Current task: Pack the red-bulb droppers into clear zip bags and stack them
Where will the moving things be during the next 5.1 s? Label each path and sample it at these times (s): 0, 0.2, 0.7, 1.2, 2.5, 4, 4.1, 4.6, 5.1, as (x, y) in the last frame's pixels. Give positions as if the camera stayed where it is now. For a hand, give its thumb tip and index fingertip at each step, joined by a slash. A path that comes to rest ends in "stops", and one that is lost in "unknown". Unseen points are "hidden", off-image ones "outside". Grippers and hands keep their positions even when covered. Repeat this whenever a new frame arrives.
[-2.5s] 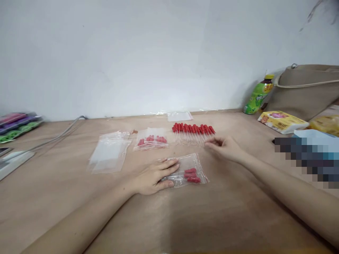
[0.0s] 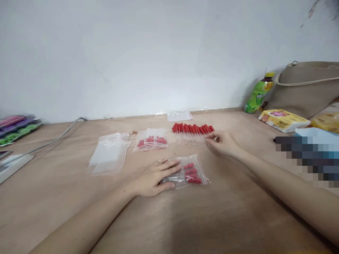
clear zip bag: (185, 172) (186, 172) (186, 172) (185, 172) (184, 171) (140, 137) (140, 138) (142, 140) (142, 140)
clear zip bag: (109, 152) (109, 152) (109, 152) (109, 152) (109, 152) (109, 152) (109, 152) (112, 148) (137, 157)
red-bulb dropper: hidden hidden (214, 129) (204, 151) (180, 164) hidden hidden hidden hidden
left hand: (175, 186)/(184, 167) (174, 186)/(182, 166) (175, 187)/(182, 166) (174, 186)/(182, 163) (174, 186)/(183, 165) (142, 133)/(140, 126) (143, 135)/(142, 129) (123, 149)/(115, 143) unknown
right hand: (207, 140)/(205, 140) (208, 125)/(208, 123) (212, 117)/(213, 119) (212, 143)/(216, 145) (197, 152)/(195, 155) (196, 168)/(192, 165) stops

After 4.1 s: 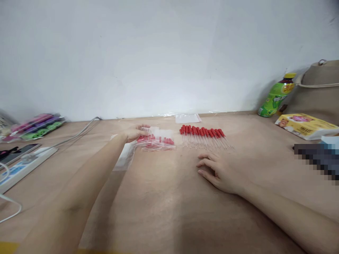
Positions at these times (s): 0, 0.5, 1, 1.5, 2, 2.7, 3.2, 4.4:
clear zip bag: (124, 155) (123, 146) (145, 156) (179, 172) (180, 174) (182, 172) (184, 169) (183, 166)
red-bulb dropper: hidden hidden hidden hidden (191, 131) (211, 148) (200, 161) (186, 169)
left hand: (151, 135)/(150, 129) (132, 148)/(125, 142) unknown
right hand: (202, 171)/(198, 169) (202, 171)/(198, 169) (202, 171)/(199, 168) (204, 147)/(202, 149) (187, 127)/(190, 127) (214, 132)/(218, 134) (209, 155)/(212, 154) (200, 166)/(201, 171)

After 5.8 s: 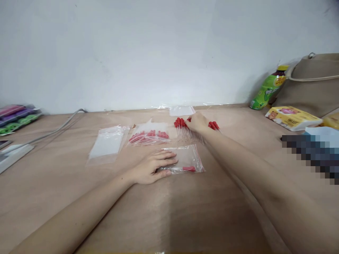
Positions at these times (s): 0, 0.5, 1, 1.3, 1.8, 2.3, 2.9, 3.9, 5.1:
red-bulb dropper: (190, 126) (205, 122) (195, 155) (184, 163) (181, 166) stops
red-bulb dropper: hidden hidden hidden hidden hidden (183, 126) (208, 144) hidden (180, 162)
left hand: (170, 173)/(179, 161) (171, 173)/(179, 161) (172, 173)/(180, 157) (172, 173)/(180, 157) (171, 173)/(179, 158) (171, 174)/(178, 159) (171, 173)/(177, 156) (172, 174)/(178, 153) unknown
right hand: (185, 120)/(188, 121) (203, 113)/(205, 114) (203, 155)/(203, 152) (195, 163)/(191, 164) (195, 125)/(194, 126) (180, 117)/(181, 118) (216, 133)/(219, 134) unknown

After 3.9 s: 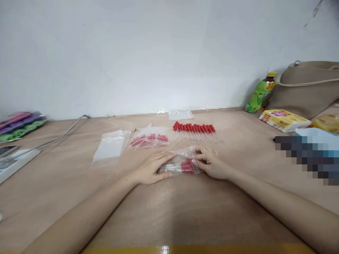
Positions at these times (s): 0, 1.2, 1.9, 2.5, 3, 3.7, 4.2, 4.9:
red-bulb dropper: hidden (180, 126) (198, 148) (182, 159) stops
red-bulb dropper: hidden hidden hidden hidden (179, 132) (196, 123) (200, 148) (188, 154)

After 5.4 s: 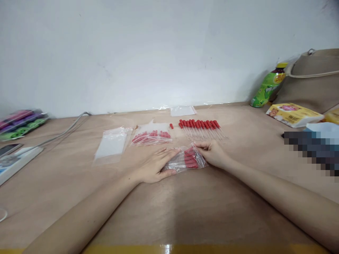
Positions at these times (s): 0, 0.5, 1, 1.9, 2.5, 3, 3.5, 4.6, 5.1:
clear zip bag: (185, 159) (187, 164) (178, 168) (186, 124) (152, 132) stops
clear zip bag: (113, 143) (113, 143) (113, 143) (113, 143) (111, 138) (104, 145) (100, 144) (176, 166) (185, 166)
red-bulb dropper: (173, 131) (173, 131) (173, 131) hidden hidden (172, 128) hidden (191, 163) (194, 164)
left hand: (176, 172)/(181, 150) (174, 170)/(183, 155) (187, 192)/(188, 160) (152, 140)/(158, 133) (122, 136)/(116, 133) (122, 141)/(120, 137) (115, 128)/(115, 127) (181, 176)/(186, 157) (177, 179)/(184, 159)
right hand: (192, 149)/(190, 152) (194, 154)/(196, 147) (196, 178)/(188, 170) (193, 120)/(190, 126) (165, 130)/(164, 131) (175, 129)/(175, 122) unknown

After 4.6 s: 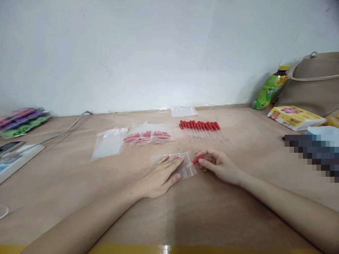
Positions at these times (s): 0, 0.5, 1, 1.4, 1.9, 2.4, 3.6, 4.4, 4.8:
clear zip bag: (175, 167) (184, 167) (183, 167) (183, 166) stops
red-bulb dropper: (191, 164) (193, 165) (192, 170) (190, 171) (187, 172) stops
red-bulb dropper: hidden hidden hidden hidden hidden hidden (213, 136) (193, 166) (185, 168)
left hand: (180, 177)/(186, 158) (176, 180)/(184, 160) (175, 186)/(184, 164) (175, 188)/(183, 164) unknown
right hand: (199, 160)/(198, 158) (202, 163)/(199, 162) (198, 163)/(199, 168) (198, 163)/(202, 164) (198, 161)/(204, 163) (199, 146)/(200, 146) (208, 131)/(218, 122) (204, 166)/(199, 164) (203, 166)/(196, 161)

